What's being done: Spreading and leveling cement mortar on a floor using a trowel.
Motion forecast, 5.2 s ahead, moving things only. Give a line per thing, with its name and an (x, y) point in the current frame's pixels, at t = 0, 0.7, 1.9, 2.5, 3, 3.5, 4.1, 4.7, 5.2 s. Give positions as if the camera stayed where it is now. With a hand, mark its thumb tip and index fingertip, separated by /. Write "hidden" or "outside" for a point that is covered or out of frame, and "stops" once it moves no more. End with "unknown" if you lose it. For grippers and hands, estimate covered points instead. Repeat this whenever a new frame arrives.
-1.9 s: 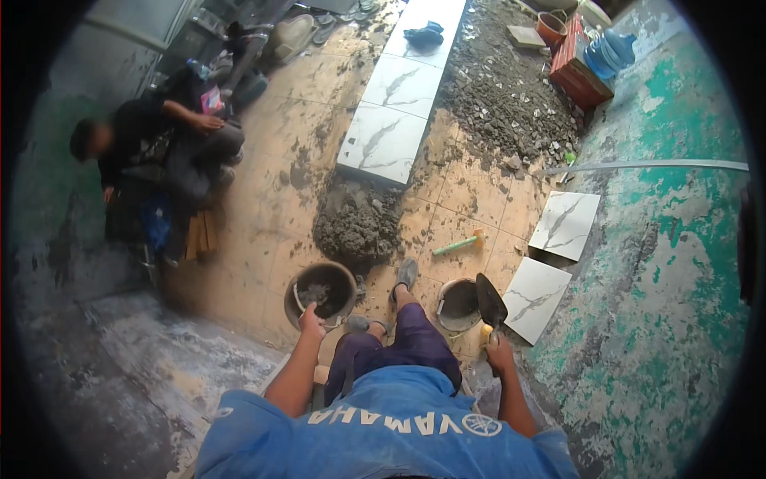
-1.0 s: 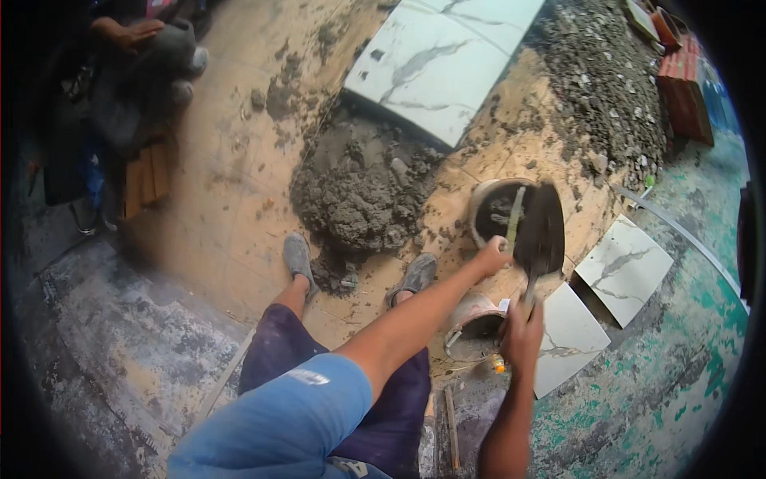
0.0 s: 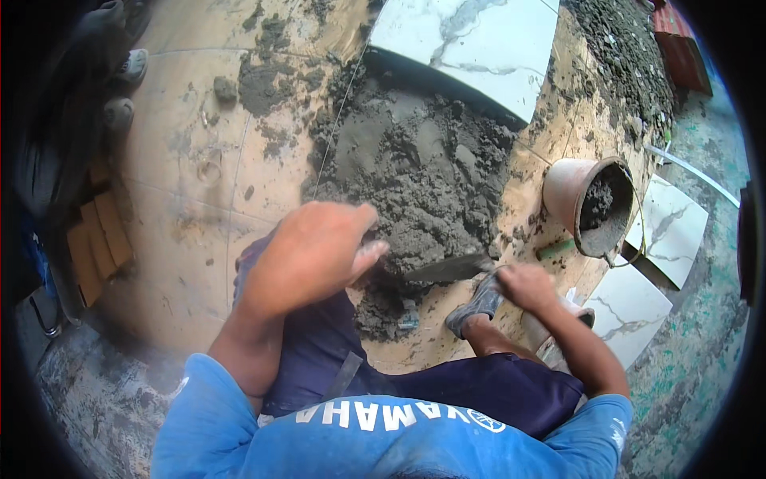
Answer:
metal trowel with wooden handle: (455, 268) (390, 201) (367, 252) (435, 240) (388, 215) (367, 239) (370, 214) (449, 191) (438, 267)
left hand: (379, 251)/(362, 234) (284, 241)/(280, 220) (301, 185)/(313, 180) (302, 196)/(313, 185) (309, 192)/(320, 182) (294, 169)/(309, 157) (314, 135)/(334, 125) (300, 167)/(313, 143) (262, 193)/(277, 162)
right hand: (494, 278)/(503, 267) (430, 215)/(448, 217) (379, 286)/(387, 304) (423, 278)/(418, 291) (378, 248)/(375, 266) (396, 257)/(411, 255) (391, 237)/(407, 240) (473, 216)/(485, 223) (450, 291)/(462, 302)

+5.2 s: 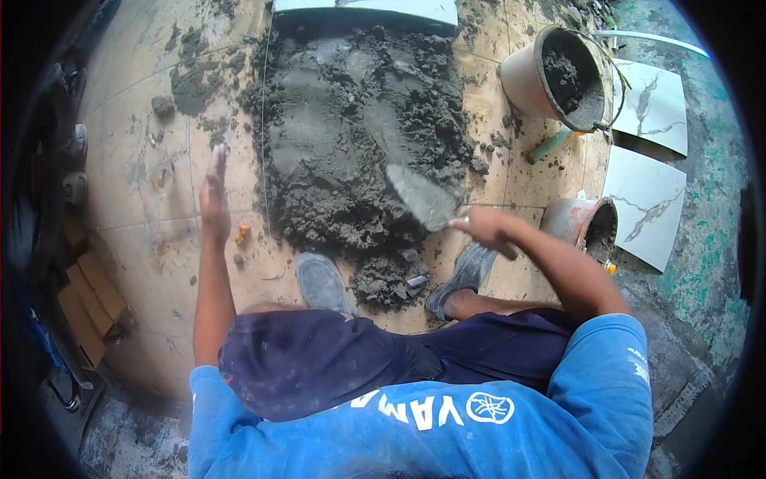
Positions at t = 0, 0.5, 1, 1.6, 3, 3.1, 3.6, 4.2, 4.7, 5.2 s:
metal trowel with wooden handle: (425, 201) (464, 193) (425, 325) (389, 277) (427, 79) (443, 113) (616, 122) (603, 164) (602, 121) (550, 134)
large mortar bucket with yellow wire handle: (555, 79) (555, 79) (555, 79) (555, 79) (555, 79) (555, 79) (555, 79) (557, 79) (544, 100) (550, 101)
left hand: (205, 172)/(218, 146) (261, 188)/(269, 166) (307, 208)/(313, 197) (287, 213)/(291, 197) (234, 198)/(236, 184) (232, 193)/(234, 178) (431, 17)/(424, 4) (540, 40)/(511, 37) (537, 135)/(513, 133) (531, 103)/(501, 87)
right hand: (447, 220)/(467, 232) (468, 230)/(471, 253) (454, 324)/(460, 317) (415, 287)/(425, 281) (458, 99)/(470, 108) (477, 126)/(487, 135) (584, 153)/(595, 151) (594, 208)/(597, 200) (606, 161)/(603, 167) (549, 149)/(554, 159)

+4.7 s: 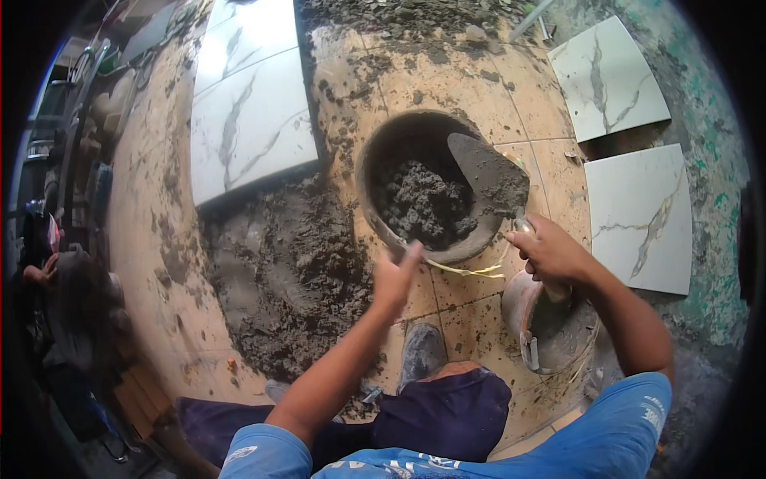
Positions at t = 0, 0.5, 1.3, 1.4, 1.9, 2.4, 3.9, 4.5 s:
metal trowel with wooden handle: (494, 180) (428, 236) (431, 196) (408, 199) (207, 253) (248, 256) (448, 149) (535, 153)
left hand: (417, 242)/(407, 243) (394, 213)/(378, 200) (213, 261)/(222, 253) (187, 263)/(197, 258) (192, 244)/(212, 231) unknown
right hand: (512, 235)/(520, 239) (429, 256)/(442, 263) (473, 250)/(485, 247) (456, 267)/(471, 262) (240, 281)/(232, 296) (266, 267)/(285, 261) (494, 160)/(499, 161) (558, 232)/(573, 220)

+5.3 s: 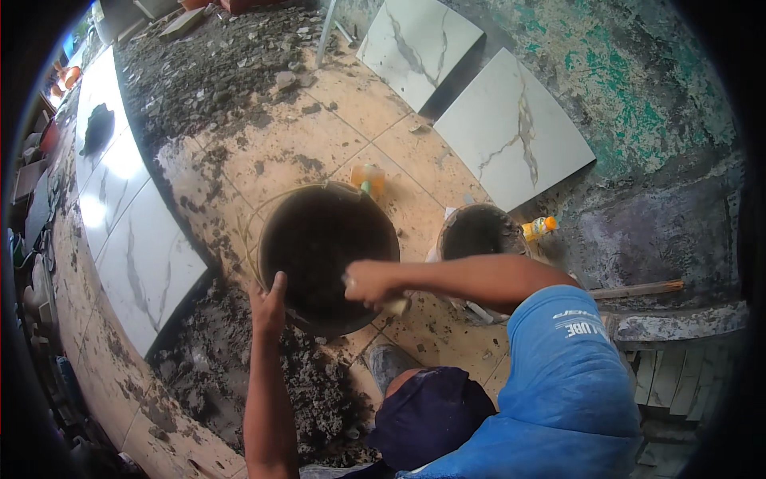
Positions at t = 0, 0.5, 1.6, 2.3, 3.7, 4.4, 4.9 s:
metal trowel with wooden handle: (329, 273) (324, 289) (304, 265) (188, 373) (215, 379) (234, 421) (197, 402)
large mortar bucket with yellow wire handle: (328, 257) (330, 252) (296, 250) stops
left hand: (282, 273)/(274, 257) (285, 273)/(280, 271) (204, 338)/(199, 317) (219, 472)/(216, 458) (180, 410)/(187, 393) stops
right hand: (351, 295)/(365, 298) (334, 316)/(342, 311) (357, 299)/(362, 292) (216, 375)/(215, 387) (228, 379)/(245, 381) (249, 423)/(267, 416) (213, 404)/(230, 407)

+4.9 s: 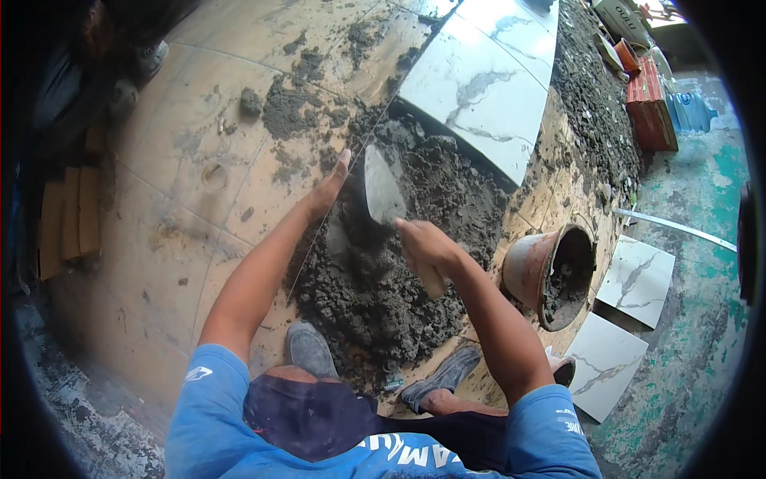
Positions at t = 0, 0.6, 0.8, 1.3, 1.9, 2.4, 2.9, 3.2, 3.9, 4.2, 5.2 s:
metal trowel with wooden handle: (384, 192) (406, 251) (465, 260) (593, 270) (597, 294) (571, 301) (536, 298) (550, 313) (521, 329) (535, 324) (497, 256)
large mortar bucket with yellow wire handle: (551, 275) (551, 275) (551, 275) (551, 275) (552, 273) (562, 300) (565, 303) (558, 302) (562, 318) (568, 310) (545, 277)
left hand: (341, 159)/(346, 151) (312, 163)/(322, 157) (302, 161)/(308, 150) (495, 249)/(494, 211) (549, 231)/(543, 221) (559, 277)/(560, 260) (555, 287)/(558, 271) (547, 288)/(547, 268) (554, 303)/(555, 286) (566, 290)/(567, 276) (339, 92)/(339, 95)
right hand: (402, 221)/(405, 244) (428, 307)/(436, 308) (492, 311)/(499, 307) (597, 303)/(598, 302) (599, 329)/(596, 328) (571, 332)/(571, 334) (526, 330)/(524, 329) (565, 353)/(564, 348) (516, 350)/(512, 349) (528, 352)/(528, 353) (510, 340)/(505, 334)

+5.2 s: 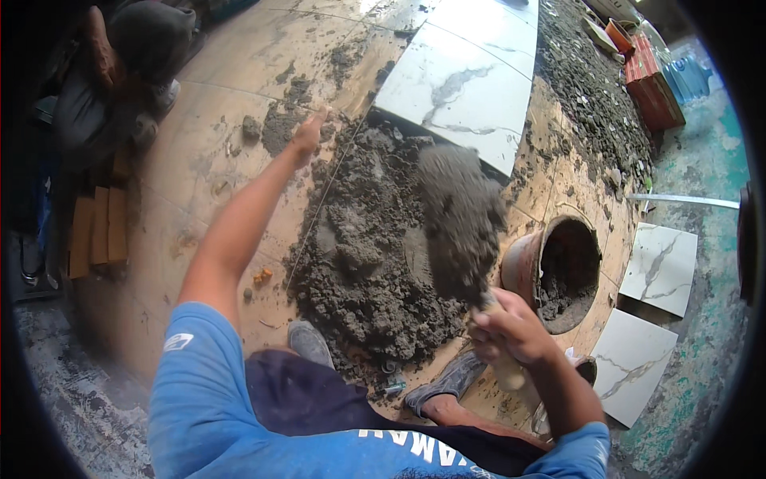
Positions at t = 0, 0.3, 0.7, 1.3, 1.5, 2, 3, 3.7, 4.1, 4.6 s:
metal trowel with wooden handle: (461, 230) (387, 153) (420, 187) (413, 141) (413, 139) (385, 198) (372, 206) (365, 225) (358, 245) (364, 242)
left hand: (331, 110)/(336, 114) (353, 110)/(367, 118) (351, 115)/(369, 122) (351, 114)/(370, 120) (352, 113)/(371, 119) (356, 115)/(371, 120) (336, 160)/(349, 162) (319, 173)/(336, 171) (325, 194)/(338, 183) (314, 209)/(327, 197)
right hand: (482, 318)/(481, 314) (390, 195)/(378, 197) (442, 227)/(461, 232) (440, 158)/(454, 169) (440, 155)/(455, 173) (407, 218)/(430, 241) (389, 233)/(409, 258) (390, 248)/(404, 268) (382, 270)/(402, 291) (386, 268)/(406, 283)

